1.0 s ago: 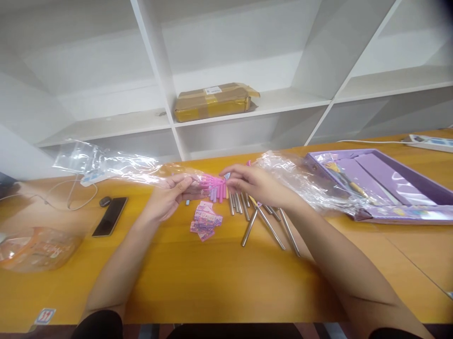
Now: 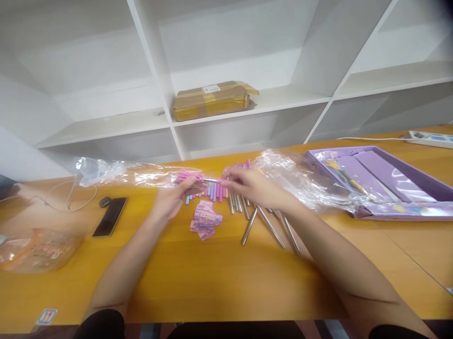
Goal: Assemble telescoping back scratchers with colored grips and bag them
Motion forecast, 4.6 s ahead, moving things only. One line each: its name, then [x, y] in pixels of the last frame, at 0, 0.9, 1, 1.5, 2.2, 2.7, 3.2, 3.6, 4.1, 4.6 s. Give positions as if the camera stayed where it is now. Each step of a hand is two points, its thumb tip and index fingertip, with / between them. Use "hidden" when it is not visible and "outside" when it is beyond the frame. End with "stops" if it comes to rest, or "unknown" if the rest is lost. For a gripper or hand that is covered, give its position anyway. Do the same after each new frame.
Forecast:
pink back scratcher: [215, 181] [184, 176] [181, 180] [171, 182] [189, 181] [197, 179] [195, 180] [196, 179] [198, 175] [197, 169]
clear plastic sleeve bag: [142, 175] [146, 176] [147, 177] [163, 181] [185, 177] [194, 174] [192, 174] [194, 174] [196, 169] [193, 160]
left hand: [197, 177]/[199, 178] [188, 172]/[192, 173] [193, 175]/[197, 176] [210, 190]/[212, 189] [197, 176]/[193, 173] [204, 181]/[201, 174] [204, 180]/[200, 173] [205, 180]/[201, 173] [208, 183]/[207, 182] [209, 202]/[210, 179]
right hand: [220, 182]/[223, 184] [221, 179]/[225, 178] [219, 182]/[224, 179] [210, 193]/[215, 184] [213, 212]/[208, 198] [211, 203]/[213, 204] [221, 230]/[212, 208] [219, 232]/[213, 214] [210, 203]/[215, 203] [212, 199]/[217, 200]

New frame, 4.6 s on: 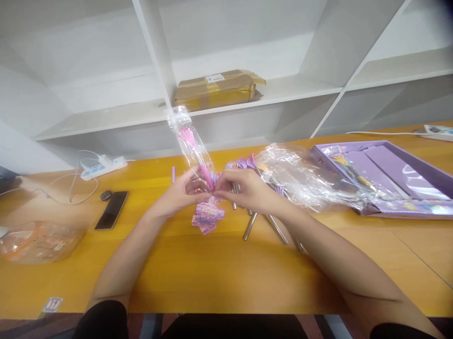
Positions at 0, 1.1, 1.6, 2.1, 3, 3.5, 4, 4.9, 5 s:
pink back scratcher: [200, 163] [204, 156] [208, 161] [206, 162] [206, 159] [212, 161] [213, 164] [202, 196] [201, 203]
clear plastic sleeve bag: [195, 153] [200, 144] [202, 145] [201, 146] [203, 146] [210, 146] [211, 150] [199, 186] [198, 194]
left hand: [211, 197]/[213, 173] [215, 188]/[219, 167] [219, 194]/[221, 185] [213, 196]/[215, 187] [207, 196]/[216, 177] [217, 197]/[218, 174] [217, 202]/[218, 184] [191, 168]/[192, 162] [189, 167]/[188, 162]
right hand: [215, 193]/[220, 195] [209, 193]/[230, 193] [211, 197]/[223, 203] [217, 192]/[228, 204] [226, 189]/[232, 196] [216, 198]/[226, 202] [220, 196]/[233, 205] [213, 227]/[215, 234] [211, 234]/[213, 241]

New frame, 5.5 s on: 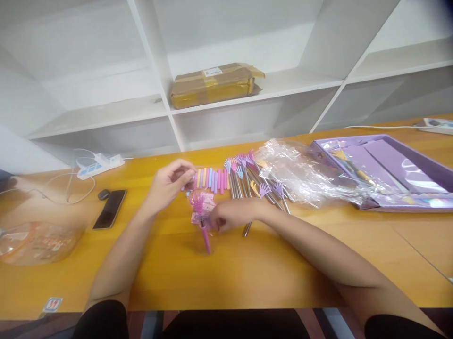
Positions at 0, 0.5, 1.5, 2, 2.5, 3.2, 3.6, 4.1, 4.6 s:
pink back scratcher: [202, 223] [201, 224] [215, 238] [219, 246] [220, 247] [220, 248] [219, 245] [219, 247] [224, 239]
clear plastic sleeve bag: [201, 216] [199, 216] [214, 229] [218, 236] [218, 237] [218, 239] [217, 237] [217, 239] [222, 230]
pink label card: hidden [210, 198] [213, 173] [209, 185] [209, 189] [207, 194] [204, 194] [209, 196] [217, 187]
left hand: [195, 174]/[194, 173] [189, 170]/[189, 166] [187, 167]/[212, 177] [187, 168]/[215, 181] [198, 186]/[215, 182] [203, 187]/[213, 182] [201, 183]/[211, 177] [204, 183]/[212, 174] [216, 185]/[215, 171]
right hand: [221, 232]/[219, 232] [214, 212]/[216, 206] [219, 176]/[221, 171] [219, 183]/[213, 183] [219, 186]/[212, 186] [217, 192]/[208, 193] [216, 196]/[208, 195] [215, 193]/[205, 185] [217, 176]/[218, 179]

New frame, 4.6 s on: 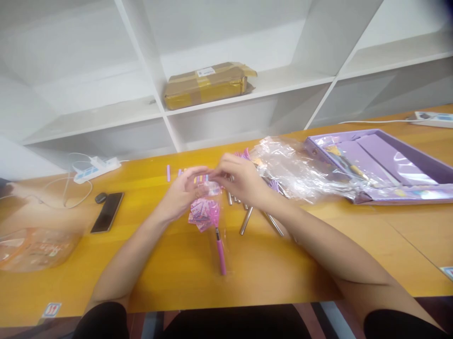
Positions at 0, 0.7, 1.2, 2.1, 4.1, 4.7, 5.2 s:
pink back scratcher: [219, 238] [213, 224] [212, 226] [213, 229] [350, 168] [344, 160] [344, 160]
clear plastic sleeve bag: [217, 230] [212, 217] [212, 218] [212, 222] [348, 163] [341, 157] [341, 157]
pink label card: [212, 187] [204, 176] [205, 175] [205, 179] [329, 143] [333, 140] [333, 140]
left hand: [210, 185]/[209, 171] [210, 184]/[213, 179] [208, 179]/[212, 176] [204, 185]/[214, 179] [197, 186]/[201, 186] [193, 188]/[197, 188] [175, 175]/[177, 173]
right hand: [211, 176]/[212, 179] [220, 179]/[208, 181] [208, 179]/[208, 171] [209, 183]/[209, 178] [342, 144]/[347, 151] [261, 173]/[273, 177] [252, 196]/[263, 195]

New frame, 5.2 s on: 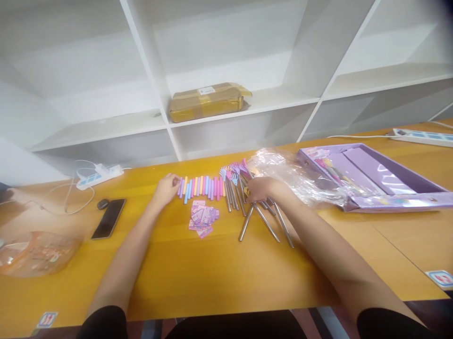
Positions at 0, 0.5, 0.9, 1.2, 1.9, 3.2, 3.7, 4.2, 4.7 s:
metal back scratcher with yellow claw: [263, 218] [263, 209] [283, 196] [279, 176] [266, 154] [240, 171] [235, 176] [238, 178] [232, 183]
yellow-orange grip sleeve: [183, 183] [187, 179] [191, 176] [192, 173] [209, 178] [184, 184] [186, 187] [190, 190] [192, 192]
left hand: [178, 182]/[179, 181] [188, 177]/[185, 181] [189, 176]/[188, 180] [184, 164]/[185, 168] [202, 182]/[208, 178] [191, 184]/[197, 177] [194, 189]/[201, 183] [200, 190]/[205, 186] [203, 192]/[206, 190]
right hand: [251, 203]/[261, 202] [253, 193]/[261, 194] [264, 174]/[276, 178] [263, 156]/[279, 164] [287, 133]/[287, 149] [263, 148]/[271, 145] [259, 155]/[259, 157] [262, 154]/[261, 158] [257, 159]/[254, 165]

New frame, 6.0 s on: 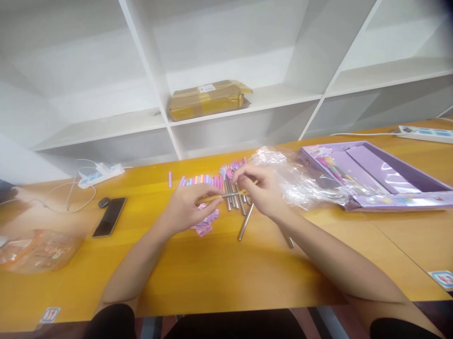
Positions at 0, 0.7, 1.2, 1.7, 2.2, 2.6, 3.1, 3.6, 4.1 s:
metal back scratcher with yellow claw: [226, 195] [211, 185] [209, 184] [212, 154] [224, 146] [223, 145] [221, 145] [218, 146] [225, 156]
yellow-orange grip sleeve: [208, 198] hidden hidden hidden [126, 167] [120, 165] [131, 166] [145, 162] [179, 168]
left hand: [218, 199]/[220, 196] [199, 190]/[201, 189] [201, 185]/[195, 190] [144, 168]/[143, 179] [130, 166]/[126, 176] [124, 165]/[118, 174] [142, 166]/[129, 170] [149, 162]/[150, 160] [183, 173]/[184, 170]
right hand: [236, 178]/[232, 185] [224, 182]/[217, 181] [224, 181]/[221, 182] [281, 144]/[265, 144] [326, 125]/[313, 129] [324, 126]/[312, 126] [315, 129]/[302, 128] [296, 134]/[285, 135] [281, 152]/[263, 149]

